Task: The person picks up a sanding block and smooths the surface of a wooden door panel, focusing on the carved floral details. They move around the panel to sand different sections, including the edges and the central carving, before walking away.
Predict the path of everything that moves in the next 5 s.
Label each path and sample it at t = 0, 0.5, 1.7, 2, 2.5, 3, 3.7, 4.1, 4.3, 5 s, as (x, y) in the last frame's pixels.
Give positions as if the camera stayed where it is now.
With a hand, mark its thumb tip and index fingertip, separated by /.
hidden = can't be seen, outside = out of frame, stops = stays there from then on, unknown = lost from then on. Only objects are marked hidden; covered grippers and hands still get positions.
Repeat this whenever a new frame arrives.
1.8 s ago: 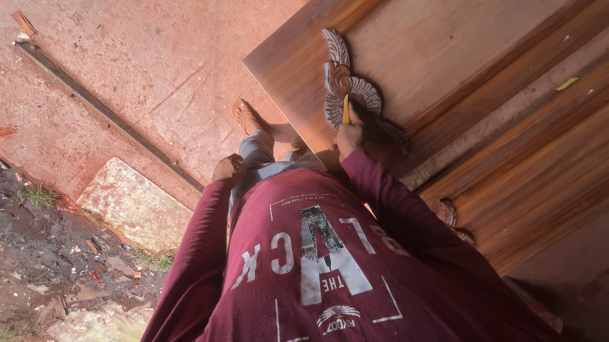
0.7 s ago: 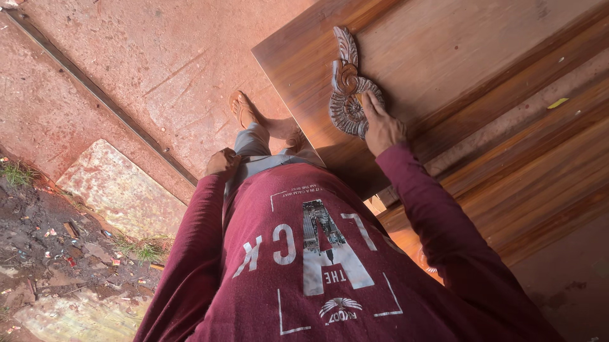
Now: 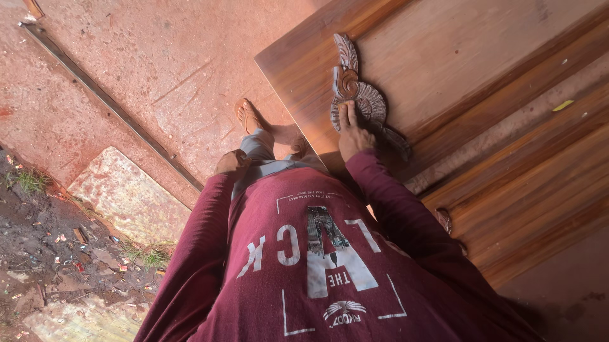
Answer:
folded yellow-brown sandpaper: (346, 108) (360, 122) (387, 90) (375, 116) (349, 93) (346, 65) (340, 66) (343, 97) (347, 73) (301, 102)
left hand: (250, 158)/(244, 154) (248, 154)/(242, 149) (247, 158)/(242, 157) (245, 159)/(240, 158) (244, 163)/(240, 163) (246, 167)/(242, 168) (248, 160)/(244, 161) (241, 163)/(236, 163) (240, 163)/(236, 166) (304, 106)/(308, 106)
right hand: (351, 132)/(345, 105) (369, 138)/(363, 115) (388, 116)/(387, 82) (382, 134)/(372, 112) (361, 121)/(352, 94) (355, 86)/(349, 55) (343, 90)/(342, 59) (353, 120)/(345, 92) (360, 96)/(350, 66) (302, 145)/(304, 117)

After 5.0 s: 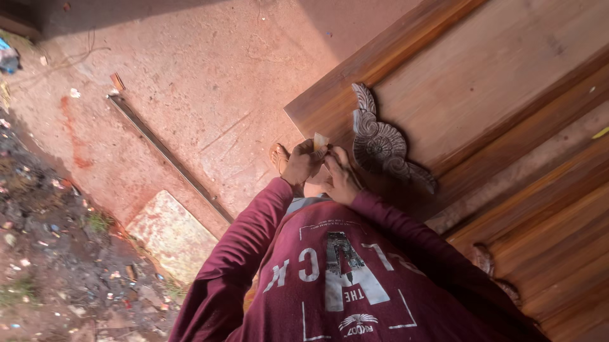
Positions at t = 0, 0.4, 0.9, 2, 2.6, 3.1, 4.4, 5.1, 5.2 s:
folded yellow-brown sandpaper: (321, 143) (343, 131) hidden hidden hidden hidden hidden hidden hidden
left hand: (323, 147)/(327, 146) (345, 139)/(346, 127) (367, 123)/(377, 112) (371, 108)/(364, 103) (374, 113)/(372, 111) (364, 110)/(359, 111) (383, 125)/(376, 126) (378, 142)/(375, 129) (368, 154)/(363, 145)
right hand: (323, 181)/(324, 155) (434, 167)/(456, 155) (428, 166)/(448, 154) (427, 168)/(445, 158) (428, 169)/(442, 160) (428, 169)/(442, 160) (428, 169)/(441, 158) (444, 173)/(458, 159) (456, 184)/(467, 170)

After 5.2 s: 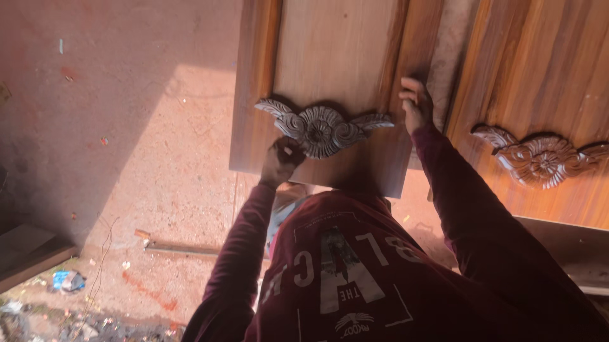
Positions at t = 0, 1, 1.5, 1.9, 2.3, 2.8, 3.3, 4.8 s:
folded yellow-brown sandpaper: hidden (171, 189) (175, 98) (154, 19) outside outside outside outside
left hand: (306, 152)/(299, 148) (163, 181)/(168, 176) (150, 164)/(150, 158) (120, 122)/(117, 126) (104, 30)/(106, 36) outside outside outside
right hand: (403, 103)/(401, 84) (179, 209)/(169, 171) (183, 114)/(171, 83) (159, 38)/(149, 6) outside outside outside outside

